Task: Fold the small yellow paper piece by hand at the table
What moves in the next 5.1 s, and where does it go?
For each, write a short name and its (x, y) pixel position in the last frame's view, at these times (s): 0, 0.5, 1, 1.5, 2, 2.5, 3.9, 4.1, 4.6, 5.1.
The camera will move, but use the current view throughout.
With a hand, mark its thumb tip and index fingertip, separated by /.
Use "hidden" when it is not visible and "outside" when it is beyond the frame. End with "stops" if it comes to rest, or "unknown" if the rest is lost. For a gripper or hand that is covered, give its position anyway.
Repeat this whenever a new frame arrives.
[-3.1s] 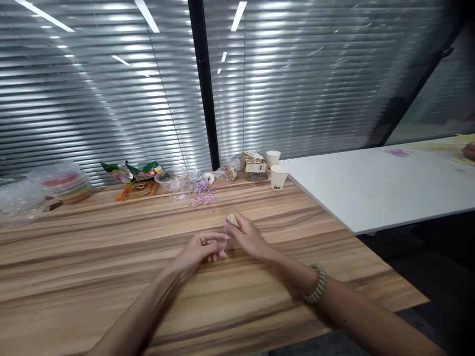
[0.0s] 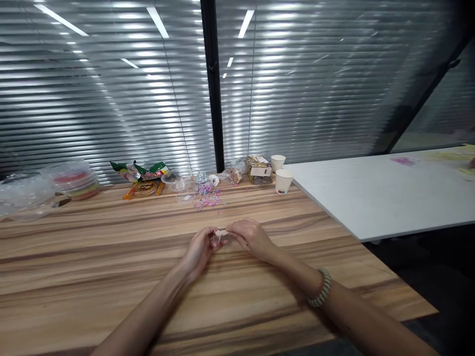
pale peach folded paper strip: (222, 232) (224, 235) (225, 233) (238, 221) (236, 218) (234, 215) (233, 217) (227, 222) (224, 230) (233, 218)
pink rubber band: hidden hidden hidden hidden (201, 208) (229, 225) (220, 226) (220, 223) (226, 230) (236, 227)
left hand: (217, 229)/(218, 234) (220, 228)/(224, 231) (221, 231)/(220, 231) (209, 223)/(208, 219) (203, 208)/(202, 211) (230, 226)/(229, 230) (222, 224)/(224, 218) (223, 226)/(221, 217) (229, 234)/(227, 222) (236, 239)/(243, 236)
right hand: (231, 234)/(226, 234) (230, 236)/(227, 238) (226, 235)/(225, 235) (235, 215)/(236, 226) unknown

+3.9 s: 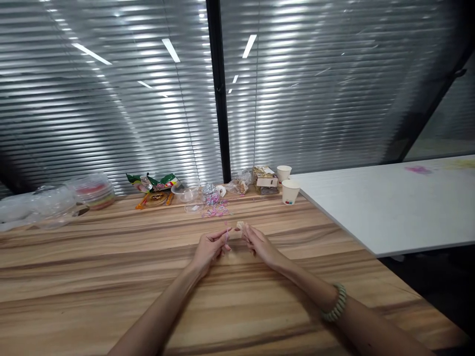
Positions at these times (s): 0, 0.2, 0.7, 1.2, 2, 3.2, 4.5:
pale peach folded paper strip: (241, 227) (236, 232) (233, 240) (241, 228) (234, 238) (232, 239) (60, 257)
pink rubber band: (228, 236) (228, 233) (234, 241) (244, 237) (231, 243) hidden hidden
left hand: (230, 234)/(232, 228) (231, 236)/(229, 227) (237, 245)/(235, 232) (244, 249)/(252, 247) (228, 233)/(231, 233) (226, 233)/(226, 231) (166, 221)/(169, 219)
right hand: (244, 228)/(234, 232) (240, 233)/(231, 237) (237, 241)/(231, 243) (245, 227)/(242, 231) (244, 238)/(237, 240) (239, 242)/(236, 244) (248, 233)/(245, 234)

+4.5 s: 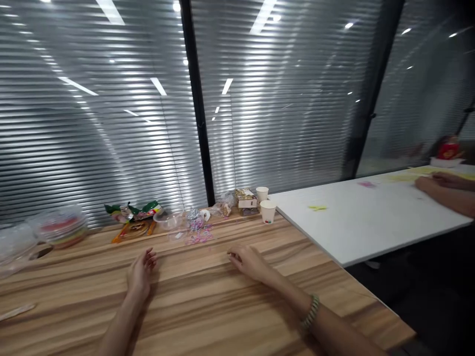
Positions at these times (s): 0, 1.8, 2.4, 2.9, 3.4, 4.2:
small yellow paper piece: (318, 208) hidden (207, 257) (211, 265) stops
pink rubber band: hidden hidden hidden (198, 264) (211, 266) (212, 267)
left hand: (149, 253)/(152, 250) (191, 259)/(192, 244) (189, 249)/(192, 250) (193, 259)/(196, 259) (212, 267)/(212, 265) (212, 269)/(213, 272)

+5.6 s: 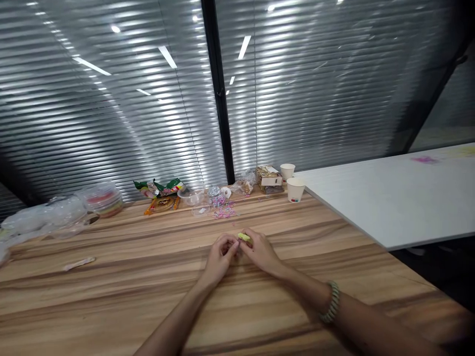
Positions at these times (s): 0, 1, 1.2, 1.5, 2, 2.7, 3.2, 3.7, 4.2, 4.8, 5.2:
small yellow paper piece: (243, 236) (245, 236) (243, 236) (242, 239) (240, 243) (237, 246) (238, 244) (236, 242) (234, 240) (233, 239) (234, 235)
left hand: (239, 244)/(241, 248) (231, 240)/(236, 235) (234, 241)/(236, 237) (236, 242)/(236, 236) (238, 245)/(238, 237) (237, 248)/(239, 241) (234, 245)/(236, 245) (235, 243)/(236, 246) (235, 241)/(237, 243) (236, 242)/(235, 243) (230, 238)/(227, 237)
right hand: (241, 242)/(240, 244) (239, 238)/(236, 240) (240, 239)/(237, 239) (240, 243)/(234, 239) (242, 248)/(234, 243) (244, 251)/(234, 232) (239, 249)/(232, 234) (242, 245)/(240, 248) (242, 242)/(240, 246) (241, 242)/(239, 248) (242, 240)/(240, 244)

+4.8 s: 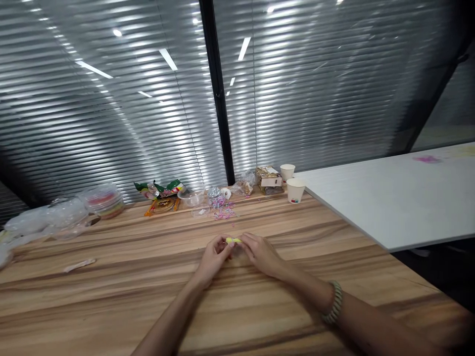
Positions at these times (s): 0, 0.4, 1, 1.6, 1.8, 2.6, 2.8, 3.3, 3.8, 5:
small yellow paper piece: (233, 240) (234, 236) (233, 243) (233, 246) (235, 248) stops
left hand: (236, 243)/(235, 244) (229, 239)/(227, 239) (237, 244)/(238, 241) (237, 246)/(239, 245) stops

